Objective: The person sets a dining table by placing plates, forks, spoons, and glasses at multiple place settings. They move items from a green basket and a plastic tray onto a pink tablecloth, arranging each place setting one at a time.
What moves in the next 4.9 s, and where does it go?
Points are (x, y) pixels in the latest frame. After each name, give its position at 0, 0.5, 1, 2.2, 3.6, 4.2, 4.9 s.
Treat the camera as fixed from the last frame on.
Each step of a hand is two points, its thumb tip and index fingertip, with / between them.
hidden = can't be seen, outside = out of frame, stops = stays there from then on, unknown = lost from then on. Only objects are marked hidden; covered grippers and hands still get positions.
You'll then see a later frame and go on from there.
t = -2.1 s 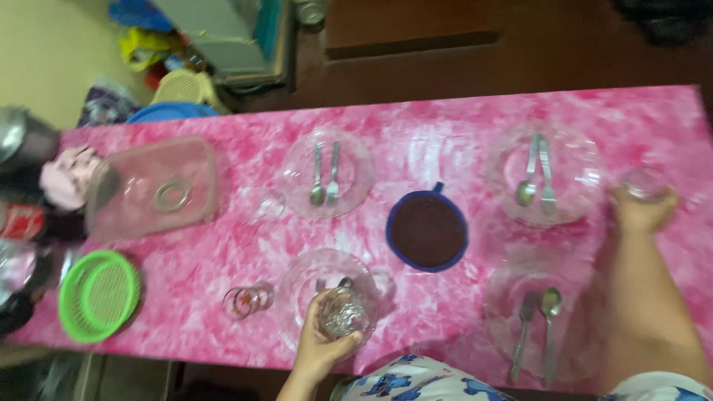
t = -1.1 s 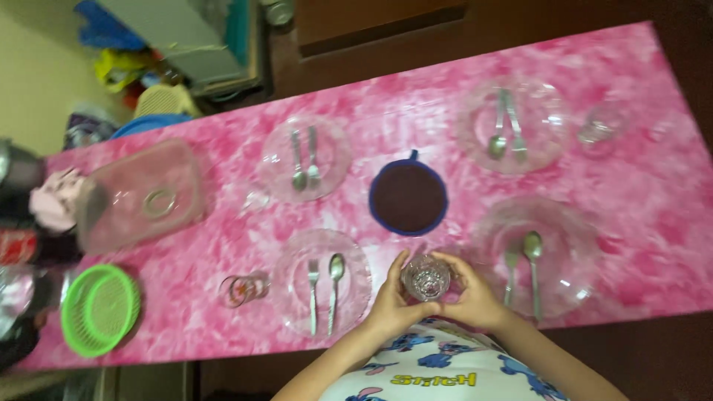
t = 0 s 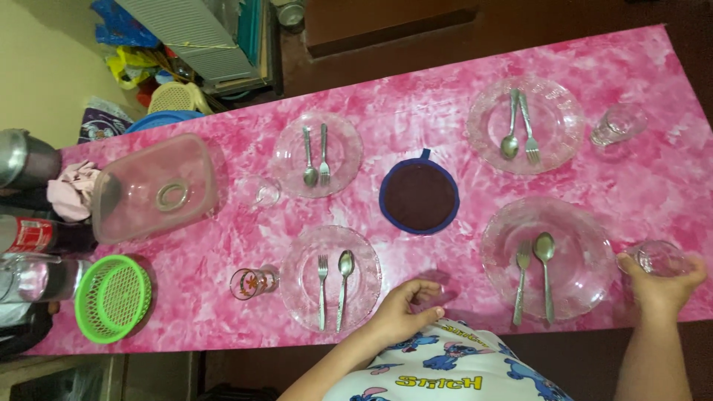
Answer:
clear textured drinking glass: (655, 261) (625, 258) (625, 258) (625, 258) (625, 258) (625, 258) hidden
clear water pitcher: (39, 278) (39, 278) (39, 278) (43, 260) (175, 269) (380, 216) (458, 158)
left hand: (443, 312)/(439, 288) (434, 318)/(431, 295) (284, 313)/(275, 298) (59, 264)/(1, 277) (192, 313)/(171, 279) (289, 314)/(220, 243) (267, 298)/(220, 268)
right hand: (624, 253)/(703, 262) (513, 335)/(494, 317) (242, 395)/(252, 397) (56, 253)/(48, 233) (129, 303)/(165, 294) (390, 253)/(411, 267) (493, 160)/(490, 180)

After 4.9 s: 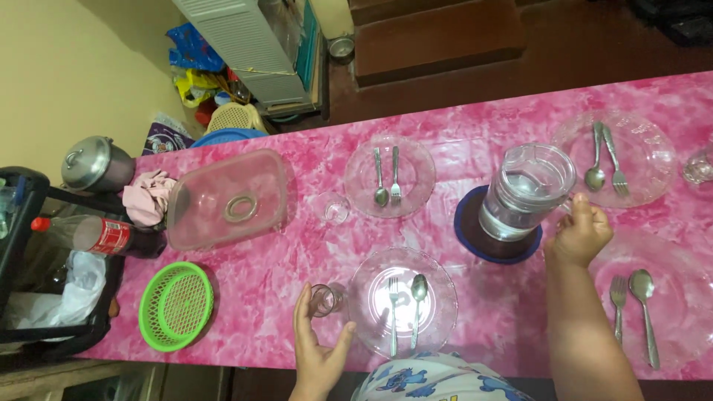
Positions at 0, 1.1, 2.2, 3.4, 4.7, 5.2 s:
clear water pitcher: (526, 192) (529, 211) stops
clear glass plate: (403, 302) (403, 302) (403, 302) (270, 293) (285, 298) (273, 298)
metal fork and spoon: (405, 312) (405, 312) (405, 312) (405, 312) (405, 312) (271, 291)
left hand: (351, 326)/(306, 290) (309, 313)/(283, 293) (338, 316)/(318, 281) (233, 332)/(238, 318) (248, 315)/(244, 326) (280, 308)/(270, 313)
right hand: (583, 196)/(580, 216) (537, 274)/(560, 265) (468, 323)/(468, 317) (312, 292)/(315, 275) (374, 291)/(387, 271) (364, 294)/(374, 273)

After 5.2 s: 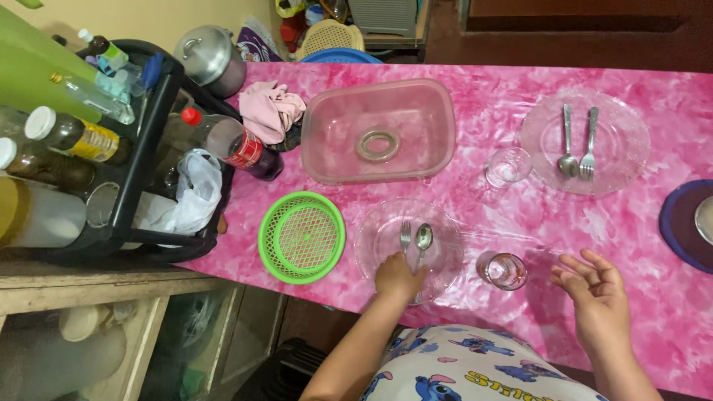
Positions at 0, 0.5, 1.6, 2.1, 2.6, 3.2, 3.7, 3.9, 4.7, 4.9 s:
clear glass plate: (584, 143) (584, 143) (584, 143) (584, 143) (584, 143) (588, 142) (625, 147) (655, 136) (416, 270) (405, 269)
metal fork and spoon: (414, 245) (413, 245) (306, 230) (306, 220) (303, 235) stops
metal fork and spoon: (578, 143) (578, 143) (578, 143) (578, 143) (578, 143) (578, 143) (578, 143) (578, 143) (432, 267) (423, 270)
left hand: (427, 265)/(407, 267) (425, 268)/(409, 266) (306, 246)/(307, 245) (322, 240)/(305, 225) (373, 268)/(362, 253) (373, 319)/(355, 309) (351, 315)/(348, 306) (357, 297)/(356, 288) (404, 276)/(411, 250) (392, 272)/(399, 256)
right hand: (568, 276)/(584, 255) (562, 277)/(575, 255) (561, 279)/(580, 261) (574, 280)/(592, 265) (605, 210)/(613, 208) (590, 185)/(592, 179) (631, 194)/(649, 190) (675, 193)/(696, 192) (482, 256)/(477, 245) (468, 256)/(462, 250)

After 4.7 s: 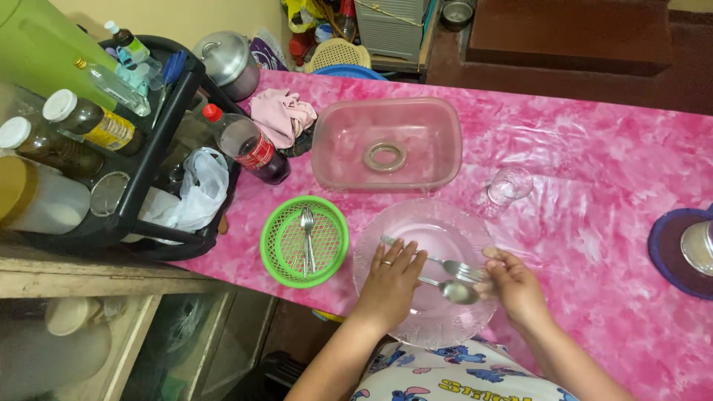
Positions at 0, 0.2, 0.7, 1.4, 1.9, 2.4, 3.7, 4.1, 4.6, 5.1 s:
glass with red print: (511, 282) (511, 282) (511, 282) (511, 282) (511, 282) (511, 282) (500, 278) (471, 255) (423, 138) (428, 136)
clear glass plate: (428, 273) (415, 272) (409, 268) stops
metal fork and spoon: (437, 275) (427, 277) (376, 239) (307, 233) (315, 232) (320, 221) (318, 234) stops
left hand: (415, 279)/(424, 253) (402, 275)/(409, 260) (355, 260)/(359, 253) (302, 258)/(301, 245) (306, 257)/(303, 244) (315, 233)/(310, 220) (426, 226)/(428, 208) (476, 270)/(473, 233) (441, 154)/(414, 125) (439, 149)/(417, 120)
right hand: (491, 264)/(485, 254) (476, 264)/(470, 258) (462, 273)/(459, 269) (455, 276)/(456, 271) (451, 276)/(455, 272) (450, 291)/(455, 302) (484, 293)/(509, 260) (455, 275)/(477, 223) (496, 200)/(521, 168) (495, 198)/(526, 165)

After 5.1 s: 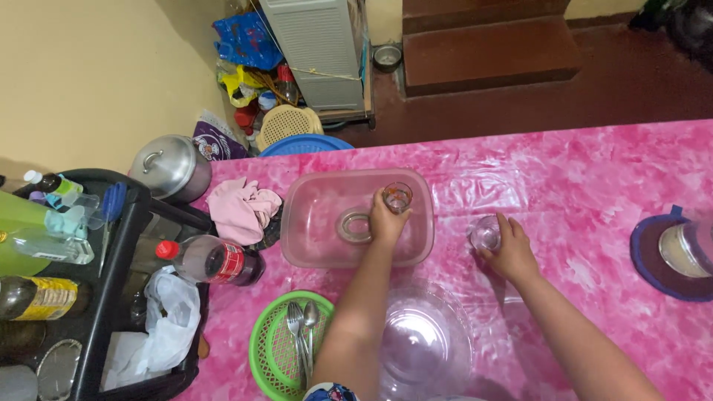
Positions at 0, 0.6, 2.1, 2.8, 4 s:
small plain clear glass: (485, 234) (465, 270) (393, 235) (437, 236) (437, 236)
left hand: (411, 210)/(382, 186) (470, 300)/(447, 251) (436, 251)/(380, 218) (576, 344)/(531, 287) (636, 358)/(623, 326)
right hand: (479, 251)/(498, 211) (458, 285)/(477, 235) (579, 353)/(602, 314) outside outside

